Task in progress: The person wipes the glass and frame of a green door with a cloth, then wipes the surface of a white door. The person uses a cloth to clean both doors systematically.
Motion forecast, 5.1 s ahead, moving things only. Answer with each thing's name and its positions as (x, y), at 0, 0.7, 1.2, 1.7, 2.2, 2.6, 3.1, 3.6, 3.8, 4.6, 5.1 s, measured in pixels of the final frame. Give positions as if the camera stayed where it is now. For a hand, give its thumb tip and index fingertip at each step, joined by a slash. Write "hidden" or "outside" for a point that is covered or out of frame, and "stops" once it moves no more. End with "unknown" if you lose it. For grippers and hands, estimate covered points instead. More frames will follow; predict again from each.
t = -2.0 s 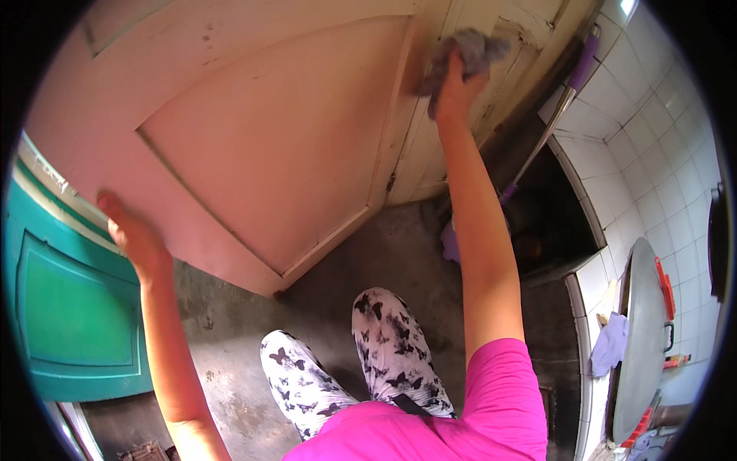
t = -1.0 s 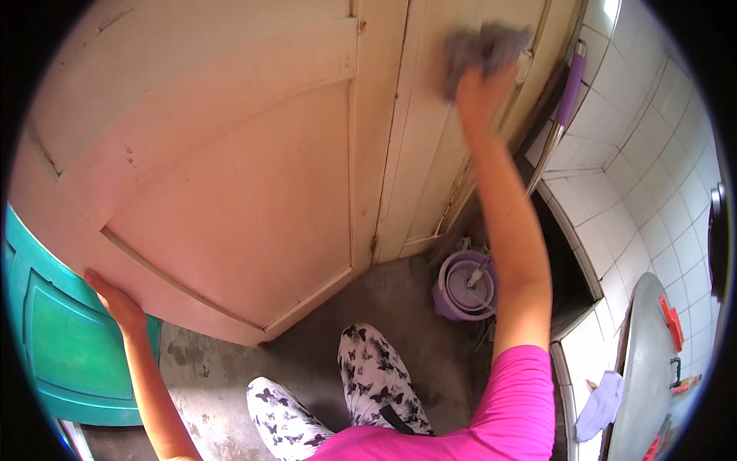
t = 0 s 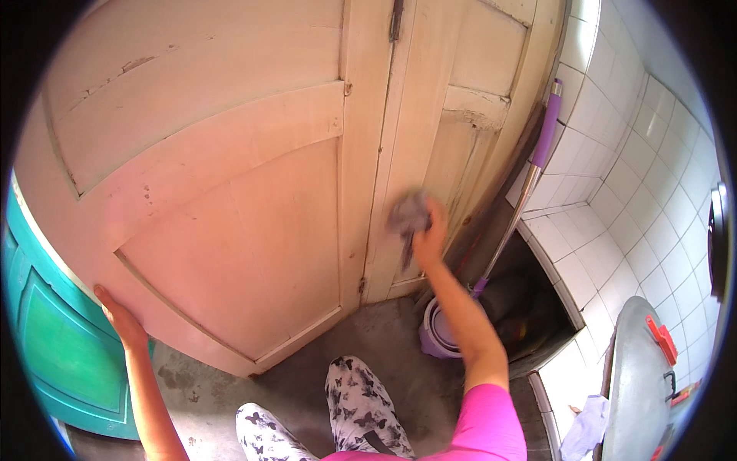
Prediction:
gray cleaning cloth: (409, 217) (429, 46) (514, 90) (453, 104) (445, 106) (538, 46) (500, 106) outside (468, 14) (522, 45) (488, 124)
white paneled wooden door: (219, 144) (209, 157) (211, 159) (197, 162) (198, 162) (203, 174) (204, 177) (203, 177) (202, 175) (212, 166) (213, 155)
left hand: (95, 289)/(104, 277) (92, 300)/(96, 288) (92, 297)/(98, 284) (87, 296)/(91, 287) (89, 297)/(93, 287) (95, 303)/(100, 292) (96, 306)/(101, 293) (96, 301)/(102, 286) (96, 300)/(100, 288) (105, 295)/(108, 279) (101, 291)/(109, 277)
right hand: (421, 225)/(426, 198) (435, 70)/(435, 36) (520, 84)/(529, 77) (457, 120)/(450, 97) (460, 118)/(447, 99) (545, 50)/(560, 38) (523, 110)/(520, 90) (462, 4)/outside (485, 30)/(474, 7) (526, 59)/(525, 34) (504, 127)/(505, 109)

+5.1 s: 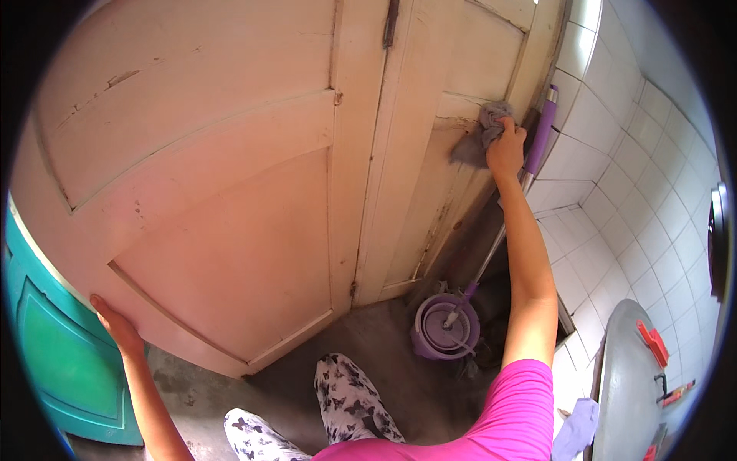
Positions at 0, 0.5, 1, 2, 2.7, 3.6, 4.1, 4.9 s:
gray cleaning cloth: (484, 133) (428, 152) (428, 221) (407, 267) (405, 266) (375, 282) (382, 270) (396, 246)
white paneled wooden door: (205, 159) (210, 150) (205, 158) (220, 194) (213, 195) (210, 176) (206, 168) (200, 153)
left hand: (91, 299)/(99, 283) (84, 300)/(90, 286) (79, 299)/(85, 285) (88, 285)/(89, 270) (87, 297)/(90, 280) (93, 299)/(94, 279) unknown
right hand: (499, 136)/(501, 118) (425, 168)/(436, 151) (448, 215)/(449, 204) (418, 261)/(422, 253) (405, 259)/(415, 249) (373, 290)/(383, 280) (455, 58)/(466, 24) (401, 256)/(410, 237)

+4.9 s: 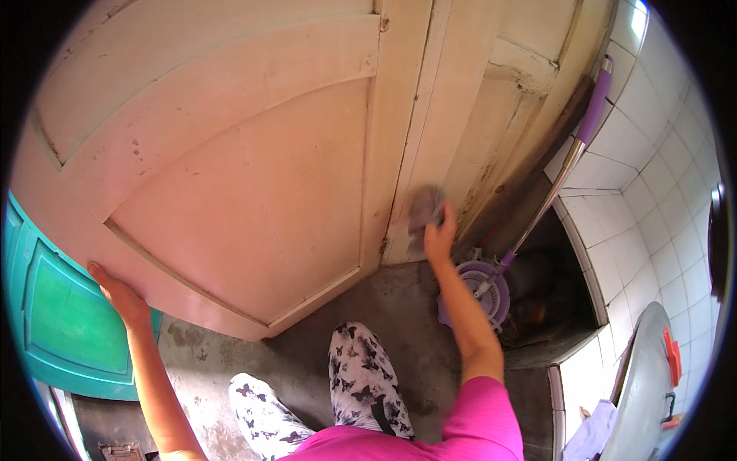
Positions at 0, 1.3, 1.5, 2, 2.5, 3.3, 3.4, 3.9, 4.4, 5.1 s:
gray cleaning cloth: (425, 211) (418, 173) (406, 25) (395, 205) (403, 245) (409, 163) (392, 199) (462, 3) outside outside
white paneled wooden door: (213, 104) (222, 119) (215, 115) (223, 128) (234, 102) (232, 111) (224, 117) (229, 112) (234, 117) (218, 125)
left hand: (89, 267)/(98, 252) (99, 259)/(110, 242) (99, 265)/(110, 249) (100, 273)/(108, 257) (105, 268)/(118, 251) (109, 270)/(131, 248) (107, 277)/(127, 253) (116, 283)/(138, 263) stops
right hand: (430, 222)/(441, 202) (438, 188)/(437, 170) (396, 9)/outside (377, 193)/(393, 179) (395, 230)/(397, 221) (395, 152)/(414, 130) (382, 190)/(395, 173) outside outside outside

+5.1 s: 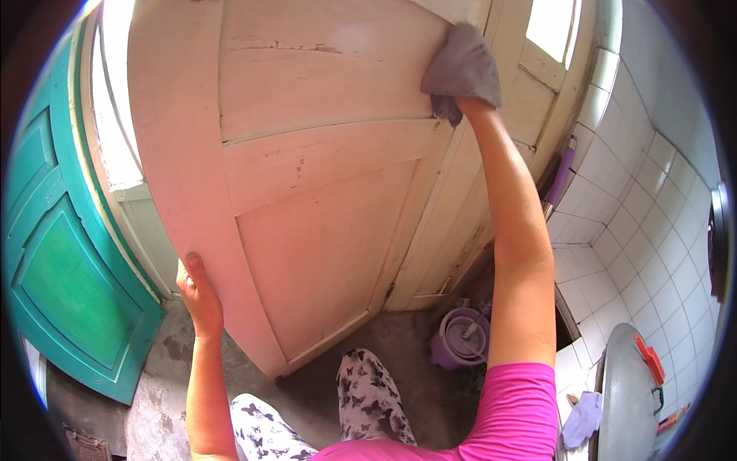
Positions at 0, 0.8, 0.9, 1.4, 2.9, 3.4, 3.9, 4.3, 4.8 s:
gray cleaning cloth: (462, 71) (386, 151) (298, 174) (447, 143) (395, 88) (429, 81) (278, 79) (452, 81) (435, 6)
white paneled wooden door: (317, 159) (312, 161) (340, 149) (324, 158) (327, 157) (326, 159) (312, 170) (315, 162) (325, 157)
left hand: (188, 255)/(205, 248) (201, 248)/(211, 238) (208, 247)/(220, 234) (203, 248)/(215, 237) (211, 246)/(226, 245) (209, 247)/(220, 231) (192, 253)/(205, 238) (196, 249)/(209, 243) (215, 247)/(225, 250)
right hand: (441, 64)/(451, 57) (341, 179)/(358, 165) (255, 161)/(271, 142) (424, 133)/(425, 112) (359, 67)/(373, 67) (412, 87)/(425, 61) (256, 70)/(261, 27) (449, 60)/(464, 59) outside

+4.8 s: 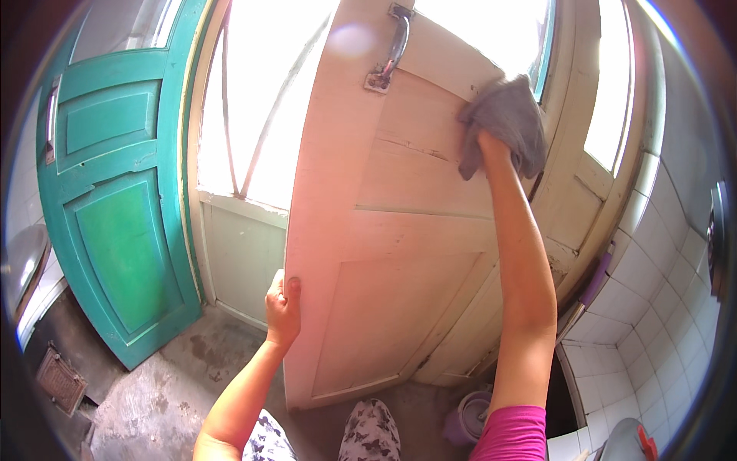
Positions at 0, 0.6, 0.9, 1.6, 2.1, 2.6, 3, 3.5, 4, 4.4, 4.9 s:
gray cleaning cloth: (507, 121) (408, 148) (398, 40) (326, 291) (365, 164) (309, 364) (326, 278) (302, 371) (318, 403) (311, 406) (340, 384)
white paneled wooden door: (403, 233) (396, 238) (410, 232) (402, 227) (372, 259) (391, 239) (391, 240) (376, 249) (375, 240) stops
left hand: (297, 276)/(299, 282) (301, 272)/(301, 270) (304, 275)/(310, 272) (241, 261)/(297, 258) (239, 268)/(301, 270) (244, 261)/(299, 265) (270, 281)/(295, 289) (262, 286)/(285, 291) (321, 413)/(313, 394) (298, 408)/(303, 399) (327, 400)/(320, 371)
right hand: (476, 101)/(487, 86) (404, 146)/(408, 123) (419, 69)/(424, 50) (320, 285)/(320, 273) (351, 172)/(353, 161) (304, 344)/(304, 341) (325, 269)/(325, 268) (290, 371)/(292, 373) (320, 397)/(311, 392) (331, 414)/(317, 403) (336, 384)/(328, 375)

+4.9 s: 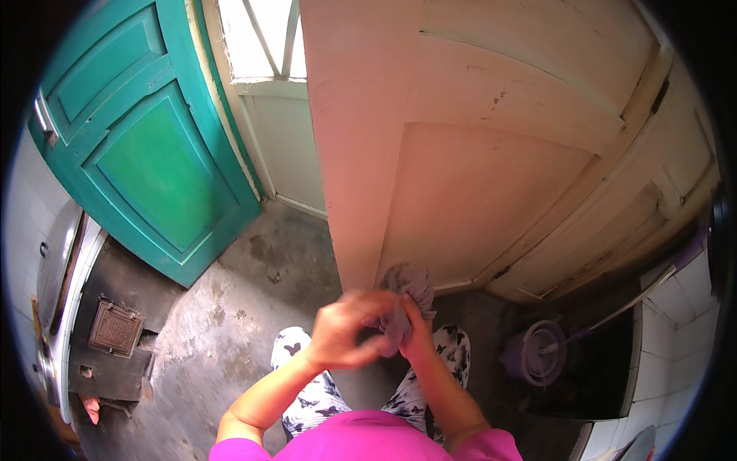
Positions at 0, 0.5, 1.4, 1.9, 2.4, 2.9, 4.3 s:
gray cleaning cloth: (407, 302) (337, 172) (361, 276) (363, 216) (370, 267) (372, 244) (425, 177)
white paneled wooden door: (472, 104) (464, 94) (433, 154) (458, 154) (461, 173) (459, 169) (466, 110)
left hand: (384, 333)/(380, 293) (271, 192)/(328, 187) (333, 161)/(351, 147) (337, 157)/(357, 137) (347, 174)/(362, 155) (343, 176)/(365, 171) (324, 177)/(348, 162)
right hand: (402, 302)/(394, 288) (338, 182)/(330, 159) (360, 288)/(350, 279) (370, 227)/(355, 218) (373, 270)/(370, 264) (374, 252)/(376, 245) (425, 189)/(432, 167)

